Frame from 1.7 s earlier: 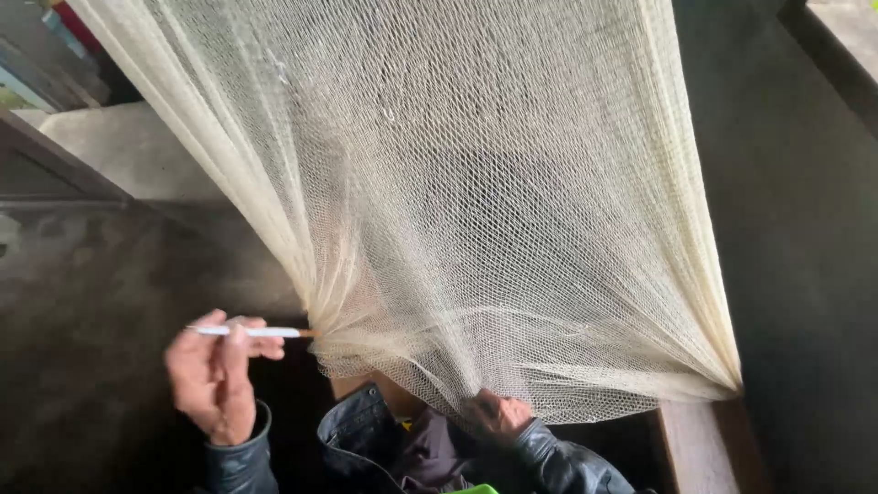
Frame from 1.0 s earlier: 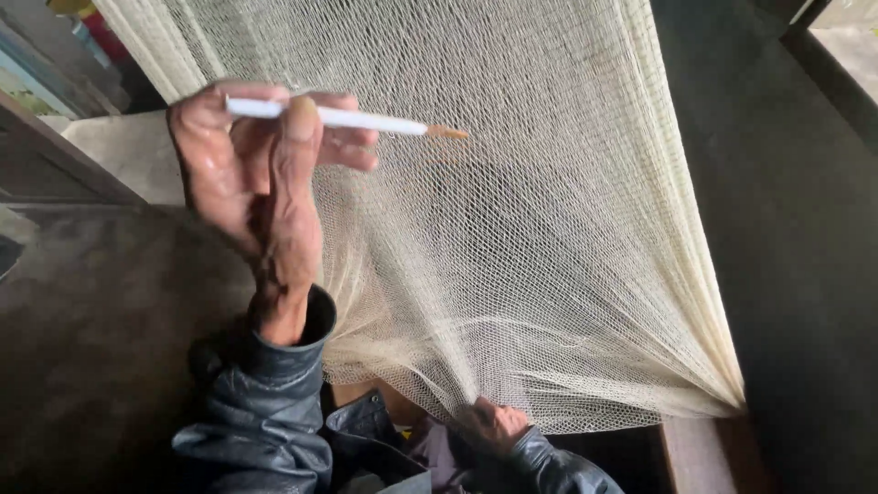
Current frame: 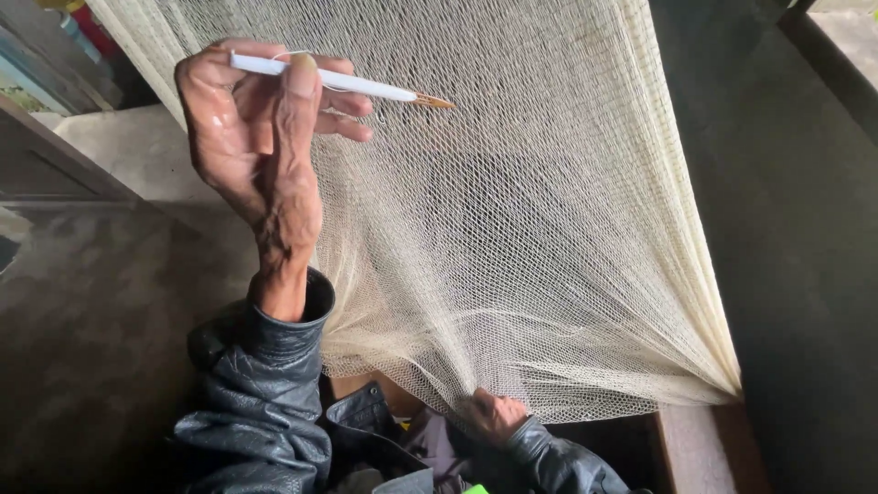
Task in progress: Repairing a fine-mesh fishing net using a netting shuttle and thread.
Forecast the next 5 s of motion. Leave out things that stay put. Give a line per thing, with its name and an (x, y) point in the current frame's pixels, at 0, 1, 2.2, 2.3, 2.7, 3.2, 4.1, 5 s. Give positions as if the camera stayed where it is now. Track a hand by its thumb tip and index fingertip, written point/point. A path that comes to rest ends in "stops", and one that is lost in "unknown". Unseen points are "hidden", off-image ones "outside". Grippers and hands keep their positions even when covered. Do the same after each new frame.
netting shuttle wound with white thread: (342, 82) (392, 80) (477, 129) (478, 126) (517, 126) (517, 151) (416, 133) (429, 178)
left hand: (305, 66)/(264, 59) (351, 37)/(345, 35) (456, 114)/(445, 102) (454, 112)/(447, 92) (409, 123)/(414, 110) (510, 177)/(527, 174) (412, 212)/(416, 130) (443, 194)/(448, 160)
right hand: (464, 405)/(466, 396) (465, 410)/(472, 397) (499, 193)/(514, 187) (500, 187)/(515, 186) (530, 195)/(539, 209) (534, 231)/(542, 210) (503, 99)/(504, 104) (505, 133)/(517, 131)

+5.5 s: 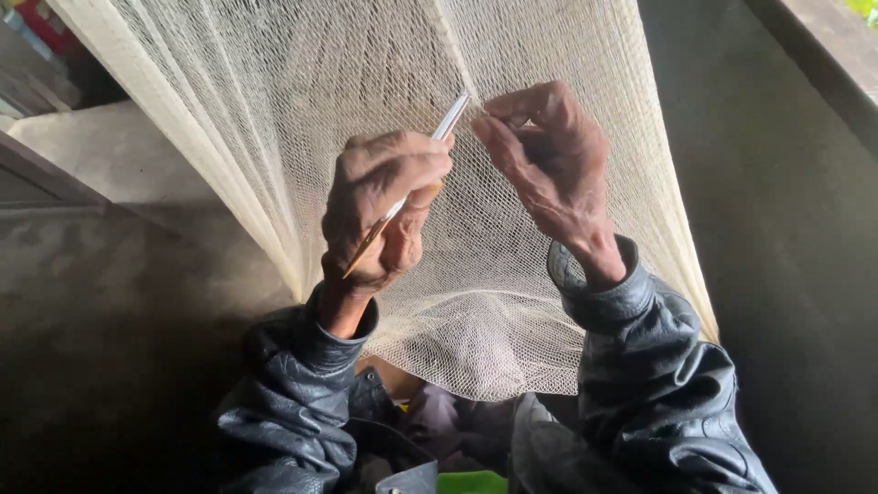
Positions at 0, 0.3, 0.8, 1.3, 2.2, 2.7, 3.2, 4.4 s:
netting shuttle wound with white thread: (406, 187) (392, 169) (398, 175) (412, 185) (373, 136) (353, 119) (361, 120) (406, 146)
left hand: (423, 205)/(438, 167) (405, 174)/(418, 144) (410, 223)/(436, 166) (424, 241)/(445, 168) (361, 145)/(346, 124) (324, 115)/(320, 105) (319, 98)/(317, 87) (397, 132)/(445, 119)
right hand: (480, 128)/(496, 127) (481, 124)/(495, 123) (485, 118)/(492, 124) (490, 122)/(490, 134) (514, 129)/(506, 108) (510, 133)/(497, 107) (525, 156)/(540, 135) (510, 156)/(529, 134)

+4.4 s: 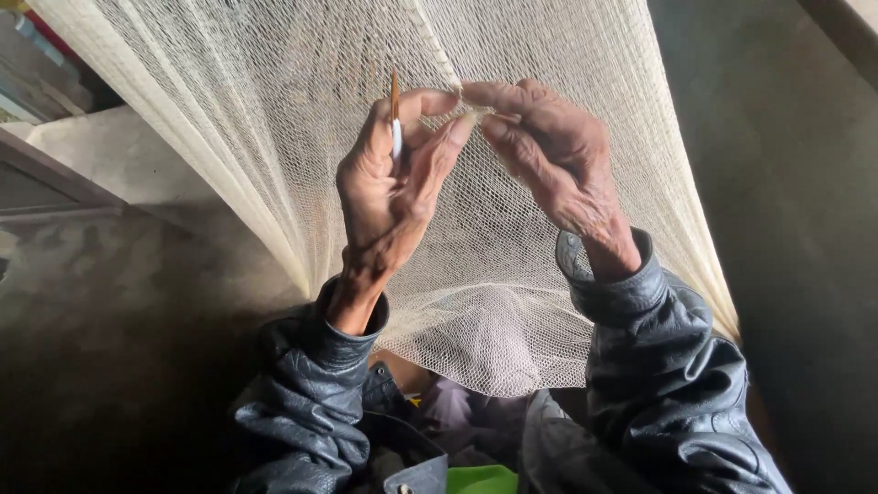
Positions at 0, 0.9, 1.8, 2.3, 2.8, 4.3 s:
netting shuttle wound with white thread: (397, 134) (368, 118) (380, 135) (403, 147) (395, 151) (411, 245)
strand of white thread: (469, 108) (438, 100) (432, 104) (437, 111) (433, 115) (457, 165)
left hand: (386, 120)/(435, 105) (412, 126)/(420, 129) (414, 140)/(422, 146) (439, 160)/(441, 148) (429, 169)/(434, 151) (420, 237)/(440, 226)
right hand: (503, 141)/(518, 116) (493, 131)/(497, 121) (474, 124)/(478, 111) (452, 100)/(452, 90) (446, 95)/(448, 87) (448, 109)/(448, 109)

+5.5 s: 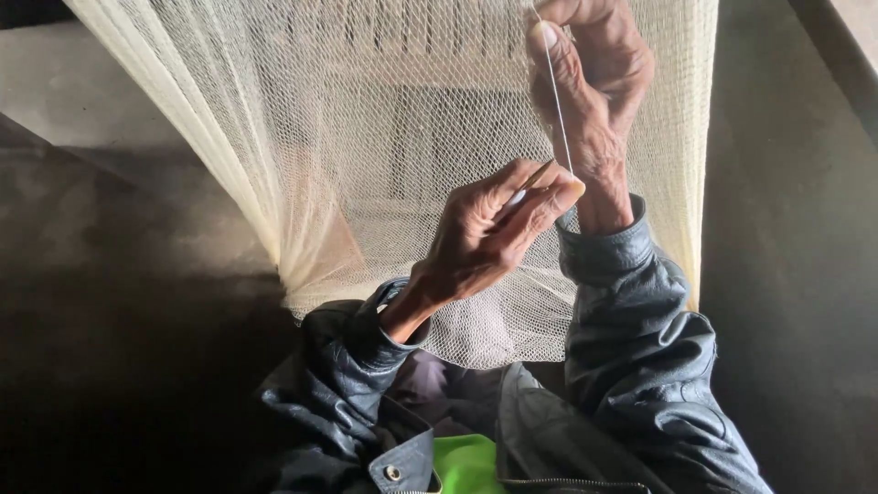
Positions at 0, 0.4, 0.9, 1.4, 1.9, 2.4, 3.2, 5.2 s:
netting shuttle wound with white thread: (516, 199) (467, 196) (350, 59) (364, 82) (360, 133) (388, 222) (466, 219) (386, 108)
cream fine-mesh fishing net: (460, 137) (459, 134) (471, 148) (477, 149) (485, 153) (491, 159) (470, 158) (475, 157)
strand of white thread: (557, 99) (527, 91) (482, 40) (505, 45) (483, 71) (490, 113) (528, 123) hidden
left hand: (569, 203)/(568, 204) (514, 200)/(519, 191) (436, 36)/(446, 27) (426, 51)/(425, 30) (428, 116)/(428, 105) (424, 217)/(448, 197) (509, 223)/(523, 198) (401, 174)/(405, 131)
right hand: (537, 26)/(538, 23) (530, 26)/(537, 18) (526, 47)/(529, 48) (525, 35)/(522, 42) (523, 32)/outside (527, 43)/(513, 35) (530, 41)/(538, 106) (526, 39)/(529, 103)

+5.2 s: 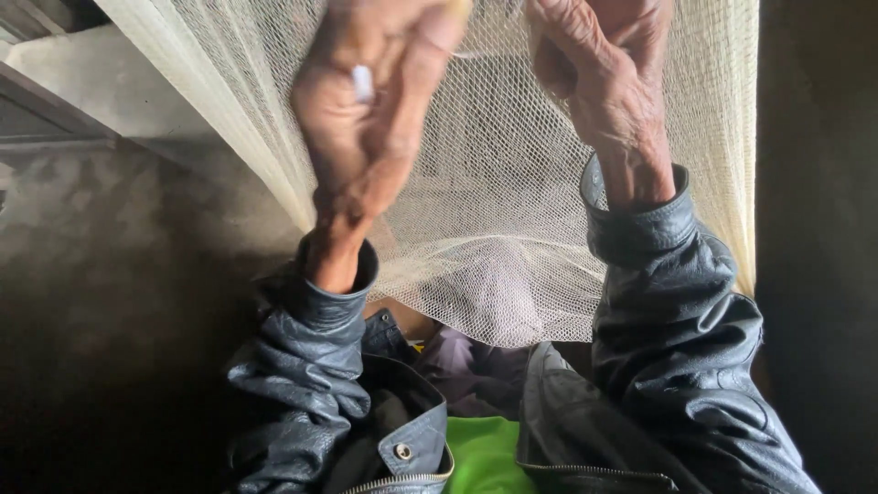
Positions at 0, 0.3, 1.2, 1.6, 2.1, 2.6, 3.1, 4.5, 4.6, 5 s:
netting shuttle wound with white thread: (362, 82) (420, 69) (363, 62) (350, 87) (348, 115) (354, 132) (365, 144) (380, 129) (380, 126) (383, 122)
strand of white thread: hidden (518, 5) (472, 17) (451, 6) (444, 38) (444, 59) (450, 86) (455, 28) stops
left hand: (386, 155)/(384, 107) (510, 36)/outside (434, 33)/(435, 9) (420, 57)/(429, 60) (418, 95)/(426, 103) (425, 121)/(431, 121) (434, 140)/(439, 137) (432, 101)/(451, 86) (434, 98)/(450, 82) (427, 97)/(444, 76)
right hand: outside/(547, 65) outside outside outside outside (448, 12)/outside (452, 21)/(471, 7) (473, 84)/(465, 84) (480, 82)/(469, 82) (477, 87)/(471, 90)

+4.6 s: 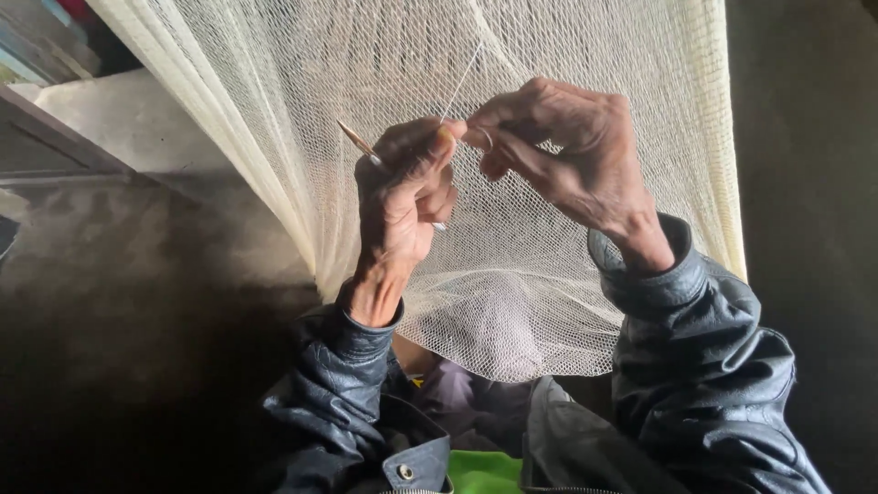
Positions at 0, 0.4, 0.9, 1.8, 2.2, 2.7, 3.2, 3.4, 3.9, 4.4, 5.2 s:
netting shuttle wound with white thread: (388, 173) (391, 170) (394, 174) (371, 149) (382, 150) (376, 154) (386, 160) (398, 154) (399, 137) (405, 137) (414, 128)
cream fine-mesh fishing net: (480, 167) (481, 167) (487, 171) (481, 166) (484, 166) (488, 159) (490, 162) (490, 158) stops
strand of white thread: (458, 86) (454, 89) (459, 94) (444, 88) (446, 91) (453, 87) (469, 95) (470, 84) (473, 84) (467, 80) (474, 101)
left hand: (438, 148)/(453, 135) (432, 148)/(447, 130) (448, 150)/(449, 130) (419, 111)/(431, 101) (435, 118)/(444, 114) (438, 130)/(448, 122) (460, 138)/(463, 140) (468, 135)/(472, 129) (457, 125)/(457, 94) (470, 124)/(445, 95) (469, 116)/(475, 106)
right hand: (480, 136)/(470, 135) (478, 138)/(472, 141) (465, 147)/(464, 139) (466, 187)/(454, 180) (467, 180)/(455, 179) (465, 189)/(455, 187) (472, 196)/(465, 187) (505, 154)/(494, 139) (487, 145)/(491, 131) (495, 127)/(486, 110) (493, 137)/(488, 114)

